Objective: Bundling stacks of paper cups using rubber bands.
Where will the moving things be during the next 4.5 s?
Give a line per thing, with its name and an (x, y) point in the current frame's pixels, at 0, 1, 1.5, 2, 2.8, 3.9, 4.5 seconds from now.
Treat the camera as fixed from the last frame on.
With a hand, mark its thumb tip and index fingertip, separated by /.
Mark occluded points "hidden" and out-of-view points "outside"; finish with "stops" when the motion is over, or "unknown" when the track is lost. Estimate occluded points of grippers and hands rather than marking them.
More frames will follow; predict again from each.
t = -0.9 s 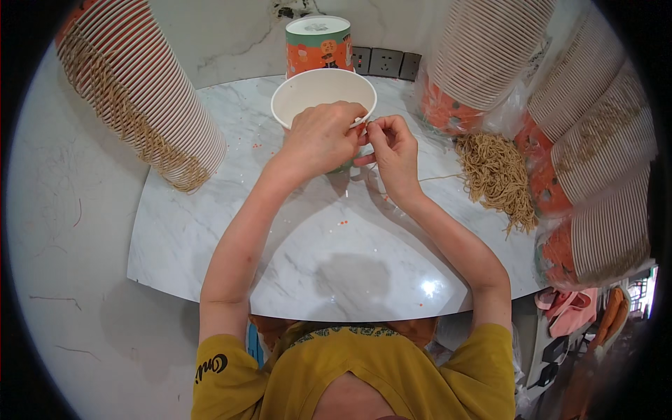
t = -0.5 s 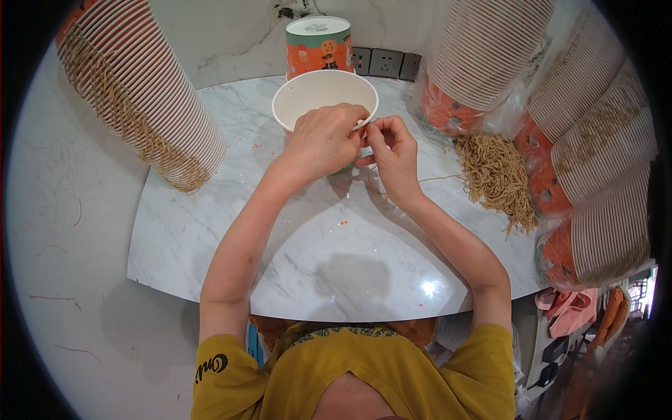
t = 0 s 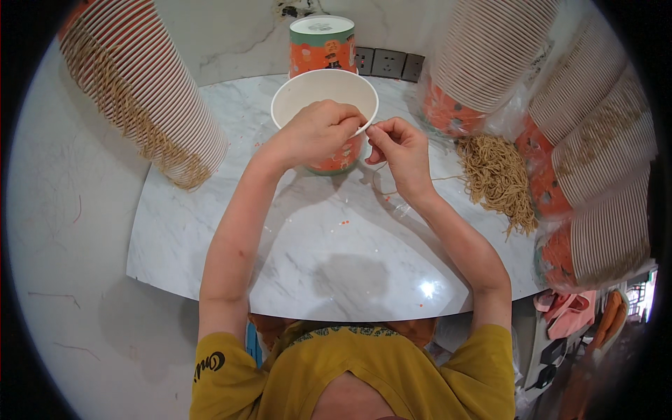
orange paper bucket with white inside: (324, 118) (306, 130) (306, 128) (304, 127) (305, 124) (319, 118) (317, 118)
piece of tan twine: (376, 173) (366, 158) (363, 166) (349, 154) (370, 168) (347, 168) (337, 155)
left hand: (356, 129)/(359, 129) (335, 123)/(333, 125) (334, 115)/(330, 120) (348, 117)/(345, 120) (357, 151)/(359, 149) (304, 147)/(314, 134) (326, 152)/(326, 155)
right hand: (371, 128)/(370, 135) (366, 135)/(354, 140) (362, 137)/(348, 144) (355, 148)/(345, 155) (370, 135)/(357, 139) (346, 147)/(339, 162) (331, 157)/(331, 174)

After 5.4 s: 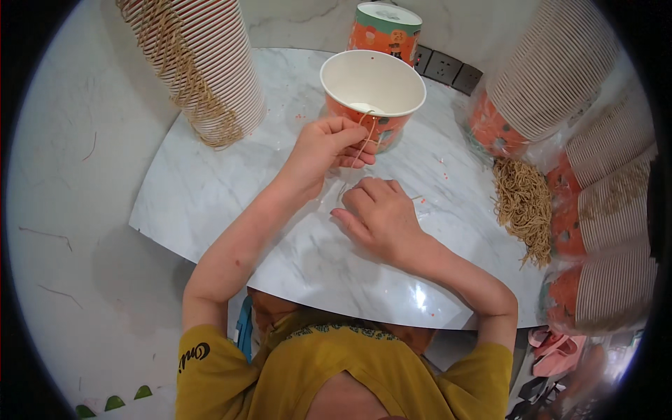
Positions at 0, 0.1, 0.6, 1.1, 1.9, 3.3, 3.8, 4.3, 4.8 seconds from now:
orange paper bucket with white inside: (371, 100) (370, 100) (370, 97) (370, 94) (369, 90) (360, 84) (361, 88) stops
piece of tan twine: (354, 163) (357, 163) (356, 171) (353, 167) (360, 154) (349, 177) (346, 170) (354, 167) (355, 166)
left hand: (364, 132)/(366, 137) (363, 134)/(366, 139) (363, 138)/(365, 136) (361, 136)/(365, 137) (360, 138)/(360, 138) (336, 122)/(340, 109) (348, 126)/(345, 125) (352, 125)/(359, 130) (355, 128)/(364, 132)
right hand: (344, 214)/(351, 203) (344, 204)/(355, 192) (388, 154)/(378, 148) (382, 140)/(375, 133) (368, 141)/(370, 136) (357, 121)/(353, 111) (368, 125)/(368, 117) (373, 136)/(372, 128) (367, 137)/(374, 130)

